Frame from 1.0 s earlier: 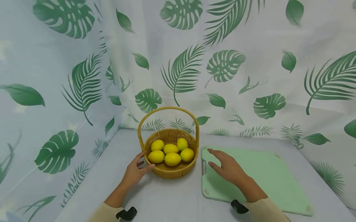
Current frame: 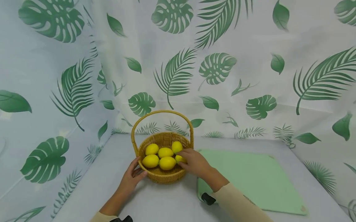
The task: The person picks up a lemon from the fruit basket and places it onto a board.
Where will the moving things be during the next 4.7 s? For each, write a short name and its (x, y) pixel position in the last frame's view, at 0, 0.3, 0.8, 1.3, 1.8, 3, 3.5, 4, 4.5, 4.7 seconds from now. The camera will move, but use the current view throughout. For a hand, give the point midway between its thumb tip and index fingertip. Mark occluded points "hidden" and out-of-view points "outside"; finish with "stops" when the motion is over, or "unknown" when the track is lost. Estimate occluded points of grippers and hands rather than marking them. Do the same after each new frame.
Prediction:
yellow lemon: (167, 163) (167, 163) (167, 163) (165, 164) (166, 162) (179, 158) (187, 157) (199, 155) (205, 155) (207, 154)
right hand: (183, 159) (177, 160) (172, 164) (171, 162) (173, 159) (185, 158) (193, 157) (204, 156) (210, 156) (212, 155)

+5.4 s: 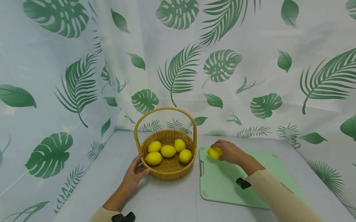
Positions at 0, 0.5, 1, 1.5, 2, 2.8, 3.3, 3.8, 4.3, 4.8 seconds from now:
right hand: (220, 153) (218, 152) (219, 152) (219, 152) (219, 150) (218, 151) (206, 153) (195, 152) (188, 154) (185, 153)

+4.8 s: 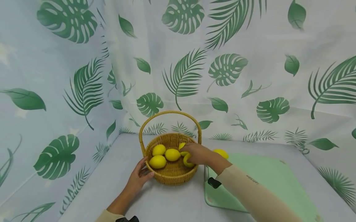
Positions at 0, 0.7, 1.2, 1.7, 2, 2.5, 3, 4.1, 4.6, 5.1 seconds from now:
yellow lemon: (189, 160) (186, 162) (183, 165) (183, 165) (183, 165) (182, 163) (184, 158) (191, 156) (199, 155) (209, 155)
right hand: (189, 157) (186, 161) (186, 165) (184, 166) (184, 165) (185, 164) (187, 159) (193, 155) (200, 156) (210, 156)

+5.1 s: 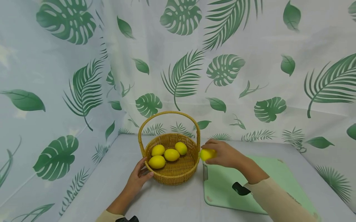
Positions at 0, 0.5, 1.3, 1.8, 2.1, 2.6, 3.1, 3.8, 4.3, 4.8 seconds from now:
yellow lemon: (207, 154) (217, 155) (228, 156) (234, 156) (237, 156) stops
right hand: (209, 155) (217, 155) (230, 155) (236, 155) (238, 155) stops

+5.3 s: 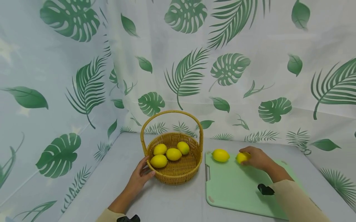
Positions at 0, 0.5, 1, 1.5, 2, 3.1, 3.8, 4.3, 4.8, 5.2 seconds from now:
right hand: (245, 157) (245, 157) (245, 159) (245, 158) (245, 157) (232, 159) (213, 162) (198, 158) (185, 157) (177, 159)

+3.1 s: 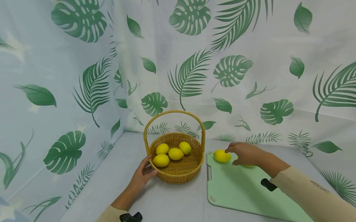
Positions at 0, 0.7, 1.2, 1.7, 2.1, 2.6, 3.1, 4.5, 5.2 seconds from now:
right hand: (234, 159) (215, 162) (200, 158) (188, 156) (179, 158) (175, 160) (173, 159) (165, 159) (164, 161)

